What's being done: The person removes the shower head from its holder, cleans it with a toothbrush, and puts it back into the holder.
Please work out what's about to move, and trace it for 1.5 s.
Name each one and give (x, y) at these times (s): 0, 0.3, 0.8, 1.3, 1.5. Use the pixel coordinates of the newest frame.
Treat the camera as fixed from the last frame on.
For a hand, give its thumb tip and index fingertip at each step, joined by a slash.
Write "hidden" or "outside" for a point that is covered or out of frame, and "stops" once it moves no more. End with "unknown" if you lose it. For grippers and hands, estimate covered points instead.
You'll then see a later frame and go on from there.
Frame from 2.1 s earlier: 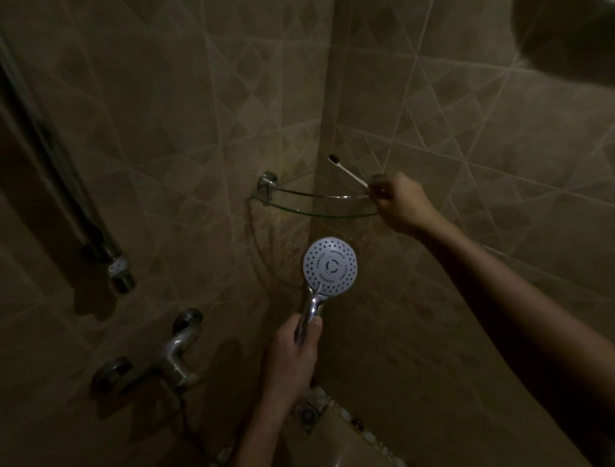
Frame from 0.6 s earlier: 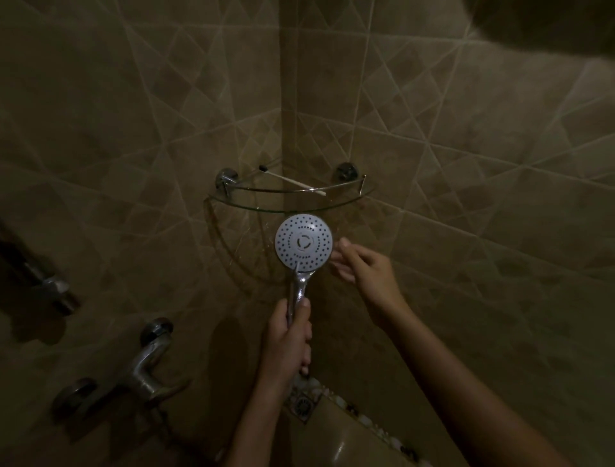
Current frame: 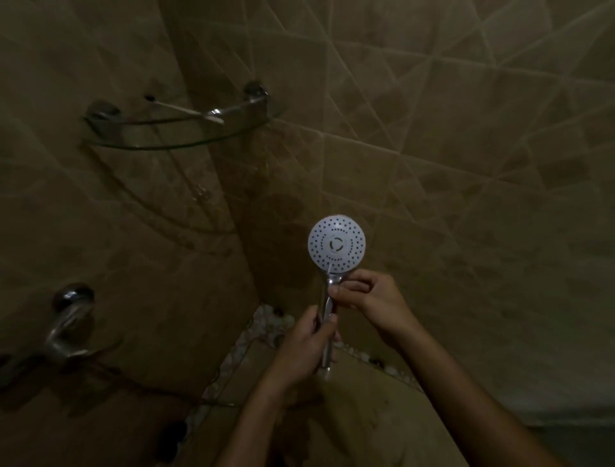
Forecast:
chrome handheld showerhead: (334, 271) (358, 302) (349, 352) (346, 390) (346, 391)
flexible metal shower hose: (159, 391) (159, 391) (159, 391) (240, 408) (238, 412)
left hand: (336, 315)/(338, 326) (357, 347)/(363, 346) (346, 400)/(336, 380) (324, 406)/(320, 395) (322, 404)/(320, 401)
right hand: (330, 293)/(333, 286) (353, 322)/(351, 319) (346, 362)/(345, 361) (345, 400)/(343, 396) (345, 400)/(344, 398)

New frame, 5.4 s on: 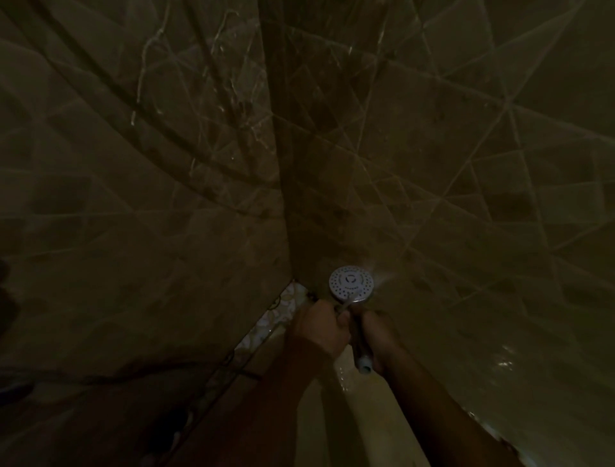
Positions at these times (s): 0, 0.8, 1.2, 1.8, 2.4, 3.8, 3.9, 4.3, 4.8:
chrome handheld showerhead: (354, 302) (346, 304) (355, 302) (362, 305) (355, 307) (305, 302) (300, 301) (304, 286) (514, 175)
flexible metal shower hose: (163, 368) (150, 391) (156, 384) (163, 389) (164, 394) outside outside outside outside
chrome faucet lever: (12, 393) (12, 393) (12, 393) (12, 393) (12, 393) outside outside outside outside
left hand: (342, 309)/(330, 318) (339, 311)/(328, 324) (321, 303)/(316, 321) (332, 309)/(321, 316) (324, 304)/(314, 312) (137, 364)/(147, 363) (136, 357)/(148, 352) (140, 326)/(152, 341) (282, 337)/(260, 379)
right hand: (350, 315)/(342, 324) (343, 312)/(333, 323) (352, 310)/(344, 324) (362, 312)/(354, 329) (353, 309)/(346, 333) (310, 311)/(296, 329) (304, 308)/(290, 327) (302, 295)/(288, 306) (487, 227)/(479, 203)

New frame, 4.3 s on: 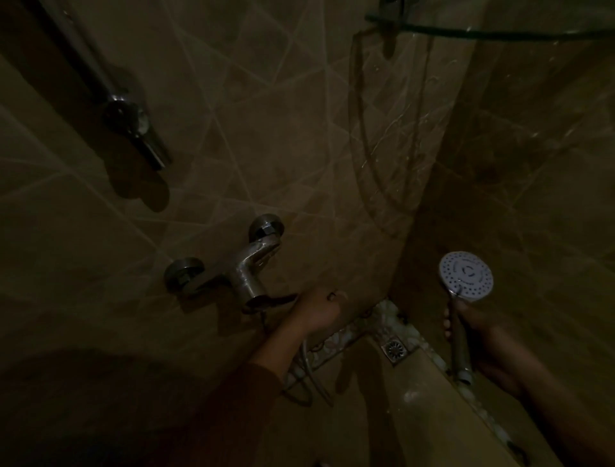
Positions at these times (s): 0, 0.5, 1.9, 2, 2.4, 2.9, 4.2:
chrome handheld showerhead: (460, 298) outside hidden hidden hidden hidden hidden
flexible metal shower hose: (312, 383) (391, 390) hidden hidden hidden hidden hidden
left hand: (343, 292)/(342, 304) (463, 322)/(452, 340) unknown
right hand: (457, 304)/(444, 309) outside unknown

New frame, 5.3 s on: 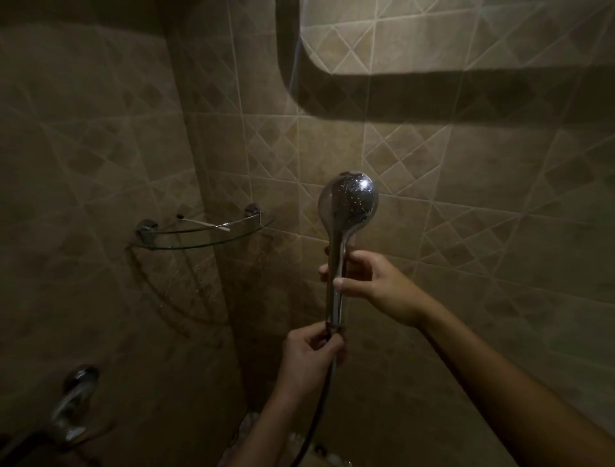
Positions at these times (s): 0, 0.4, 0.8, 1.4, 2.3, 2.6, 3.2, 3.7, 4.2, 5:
chrome handheld showerhead: (341, 234) (346, 232) (342, 231) (332, 227) (346, 235) (342, 235) (331, 234) (331, 243) (331, 246) (336, 252)
flexible metal shower hose: (318, 412) (320, 419) (323, 421) (323, 417) (317, 418) (317, 418) (316, 418) (318, 423) (316, 432) (316, 434)
left hand: (343, 336)/(347, 340) (342, 342)/(350, 335) (348, 336)/(348, 338) (349, 331)/(351, 337) (343, 336)/(348, 332) (340, 337)/(343, 334) (341, 338)/(342, 338) (341, 343)/(344, 346) (340, 348)/(344, 352) (338, 351)/(339, 362)
right hand: (335, 282)/(328, 265) (335, 292)/(331, 264) (336, 289)/(328, 256) (335, 278)/(330, 261) (327, 284)/(328, 259) (336, 285)/(328, 263) (331, 283)/(325, 257) (322, 286)/(326, 275) (327, 295)/(325, 291) (329, 301)/(329, 276)

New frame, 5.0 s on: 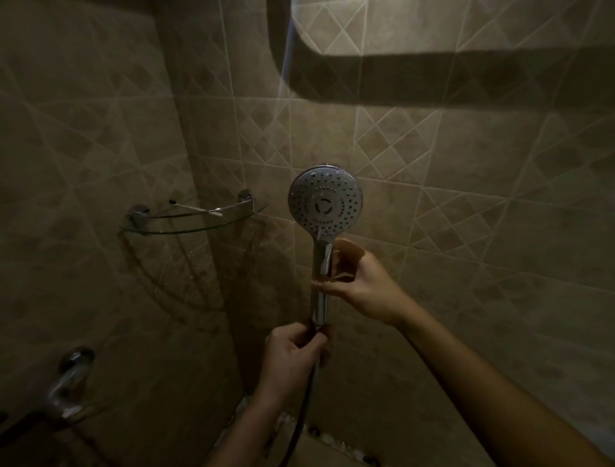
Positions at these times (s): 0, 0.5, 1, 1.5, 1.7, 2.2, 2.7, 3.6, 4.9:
chrome handheld showerhead: (324, 234) (330, 225) (322, 225) (332, 225) (342, 225) (335, 233) (326, 227) (321, 230) (338, 237)
left hand: (326, 331)/(327, 342) (329, 327)/(332, 332) (328, 325)/(333, 330) (327, 321)/(332, 328) (330, 328)/(335, 329) (329, 330)/(331, 336) (325, 331)/(329, 336) (319, 330)/(323, 335) (339, 345)/(338, 352)
right hand: (317, 282)/(317, 258) (321, 270)/(318, 247) (321, 267)/(317, 256) (326, 267)/(317, 252) (319, 270)/(328, 254) (326, 279)/(335, 258) (312, 277)/(320, 255) (300, 277)/(306, 262) (308, 257)/(313, 275)

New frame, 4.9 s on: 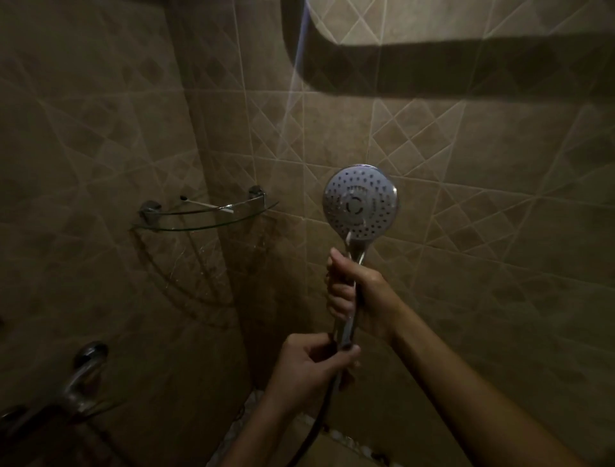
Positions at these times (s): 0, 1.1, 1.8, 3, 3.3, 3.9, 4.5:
chrome handheld showerhead: (357, 237) (280, 243) (260, 277) (271, 314) stops
flexible metal shower hose: (321, 417) (238, 427) (224, 437) (243, 430) (242, 439) (239, 431) (242, 430)
chrome faucet lever: (101, 409) (101, 409) (101, 409) (104, 406) (103, 406) (105, 403) (108, 398)
left hand: (356, 349)/(355, 356) (280, 319)/(278, 313) (127, 381)/(134, 383) (97, 410)/(115, 411) (97, 412)/(115, 412) (97, 408)/(118, 409) (101, 407)/(125, 407)
right hand: (326, 258)/(330, 277) (259, 254)/(260, 266) (254, 275)/(253, 286) (268, 318)/(267, 327) (265, 323)/(265, 334) (265, 325)/(265, 335) (267, 320)/(265, 328)

